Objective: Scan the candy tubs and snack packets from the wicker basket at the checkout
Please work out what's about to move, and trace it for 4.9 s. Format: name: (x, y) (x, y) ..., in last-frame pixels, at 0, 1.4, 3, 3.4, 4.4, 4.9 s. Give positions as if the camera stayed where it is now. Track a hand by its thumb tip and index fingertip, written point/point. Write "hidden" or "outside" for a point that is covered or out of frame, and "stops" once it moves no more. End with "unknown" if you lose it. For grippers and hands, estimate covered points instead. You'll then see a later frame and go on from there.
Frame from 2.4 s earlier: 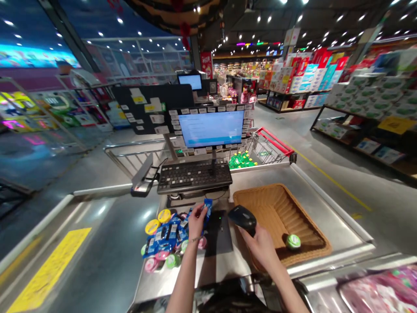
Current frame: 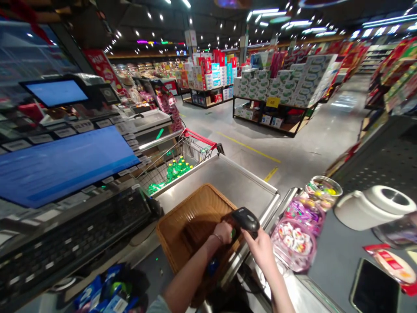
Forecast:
black barcode scanner: (246, 221) (164, 266) (172, 269) (221, 242) (235, 235) (229, 237)
green candy tub: (233, 233) (135, 257) (110, 308) stops
blue snack packet: (212, 265) (212, 265) (212, 265) (212, 265) (212, 252) (211, 245)
left hand: (232, 238)/(233, 232) (129, 263)/(133, 255) (145, 290)/(150, 272) (210, 262)/(212, 245) unknown
right hand: (245, 229)/(245, 228) (162, 281)/(170, 276) (169, 286)/(178, 278) (217, 255)/(222, 250) (233, 246)/(235, 242) (226, 249)/(228, 244)

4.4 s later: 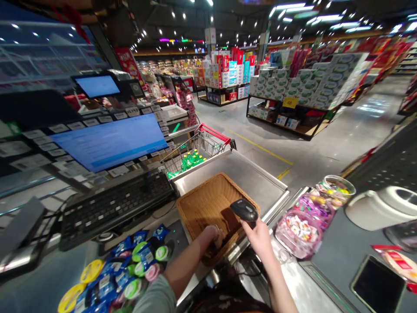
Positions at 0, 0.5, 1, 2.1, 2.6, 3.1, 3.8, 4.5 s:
black barcode scanner: (244, 211) (239, 212) (202, 226) (188, 235) (165, 251) (156, 254) (170, 241) (159, 253)
blue snack packet: (220, 230) (220, 223) (179, 219) (159, 233) (134, 269) hidden hidden hidden
right hand: (243, 218)/(244, 217) (236, 219)/(238, 218) (203, 235)/(207, 234) (188, 244)/(195, 242) (166, 261)/(172, 254) (154, 264)/(164, 256) (171, 248)/(179, 237) (141, 265)/(147, 258)

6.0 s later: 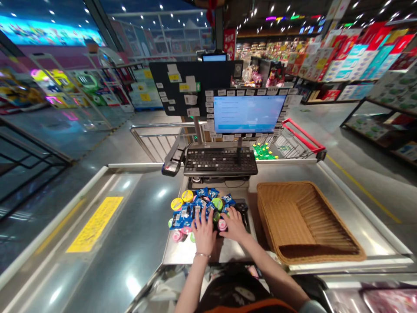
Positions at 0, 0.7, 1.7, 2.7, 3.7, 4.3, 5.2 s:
small pink-lidded candy tub: (222, 225) (222, 225) (231, 224) (284, 231) (286, 240) stops
small green-lidded candy tub: hidden (226, 218) (235, 216) hidden (298, 239) stops
small green candy tub: (216, 217) (216, 217) hidden (278, 214) (276, 220) stops
left hand: (214, 229)/(213, 211) (217, 224)/(216, 206) (222, 221)/(226, 209) (278, 212)/(282, 205) (209, 220)/(210, 216) (182, 222)/(166, 216) (186, 218)/(179, 214)
right hand: (221, 234)/(221, 216) (222, 230)/(222, 219) (233, 229)/(231, 219) (289, 244)/(287, 222) (227, 218)/(226, 216) (198, 213)/(204, 195) (191, 230)/(193, 205)

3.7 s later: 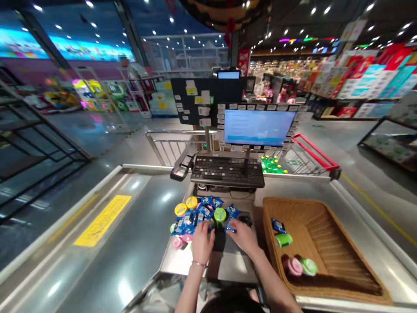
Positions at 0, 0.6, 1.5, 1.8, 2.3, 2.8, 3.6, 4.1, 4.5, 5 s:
bunch of blue snack packets: (188, 223) (192, 225) (193, 225) (194, 222) (194, 222) (193, 219) (196, 213) (251, 205) (296, 225) (295, 224)
left hand: (212, 229)/(213, 225) (184, 228)/(170, 220) (189, 224)/(182, 219) (189, 221)/(184, 217) (192, 216)/(188, 214) (190, 211)/(188, 212) (196, 208)/(195, 208) (250, 197)/(244, 193) (293, 218)/(291, 208) (270, 212)/(269, 204)
right hand: (230, 230)/(229, 227) (202, 220)/(209, 203) (193, 238)/(197, 211) (196, 235)/(197, 211) (199, 235)/(197, 212) (197, 235)/(196, 211) (202, 230)/(201, 205) (258, 220)/(259, 195) (302, 241)/(305, 218) (284, 224)/(293, 206)

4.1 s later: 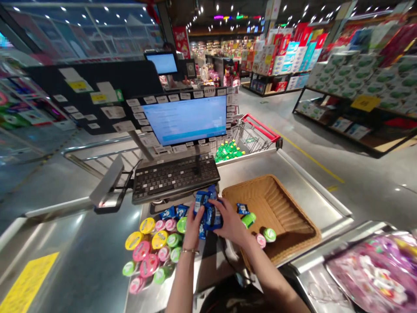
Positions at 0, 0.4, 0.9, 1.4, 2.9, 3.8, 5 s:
bunch of blue snack packets: (208, 211) (253, 210) (252, 211) (254, 218) stops
bunch of green and pink candy tubs: (168, 256) (168, 256) (168, 256) (168, 256) (166, 271) (244, 214) (260, 234)
left hand: (201, 208)/(198, 202) (249, 208)/(246, 197) (227, 211)/(225, 203) (170, 268)/(159, 254) (162, 290)/(161, 262) (239, 234)/(242, 209) (258, 230)/(256, 217)
right hand: (215, 228)/(210, 201) (261, 224)/(260, 202) (243, 217)/(246, 197) (178, 267)/(170, 241) (173, 270)/(163, 258) (248, 221)/(245, 206) (271, 218)/(274, 209)

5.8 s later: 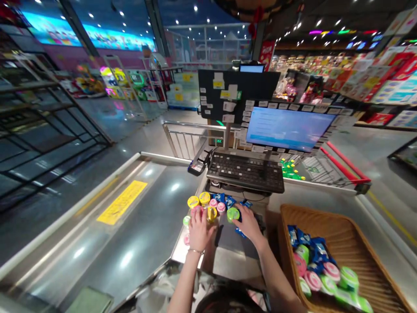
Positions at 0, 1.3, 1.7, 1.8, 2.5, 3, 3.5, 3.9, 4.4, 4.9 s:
green candy tub: (233, 214) hidden hidden hidden (219, 241) (220, 238) (220, 239) hidden hidden hidden
bunch of yellow and pink candy tubs: (205, 214) (204, 216) (205, 222) (204, 222) (211, 218) (209, 218) (212, 217) (271, 210) (339, 240) (342, 249)
left hand: (213, 226)/(206, 209) (198, 217)/(194, 207) (198, 222)/(199, 209) (198, 222)/(199, 209) (204, 223)/(204, 210) (204, 224)/(204, 204) (204, 222)/(206, 202) (253, 211)/(262, 191) (320, 233)/(336, 221) (319, 243)/(333, 227)
right hand: (236, 220)/(235, 205) (217, 221)/(215, 208) (207, 241)/(208, 216) (206, 241)/(208, 220) (214, 241)/(213, 218) (214, 237)/(212, 205) (216, 236)/(216, 203) (271, 227)/(278, 195) (329, 259)/(347, 230) (341, 277)/(339, 237)

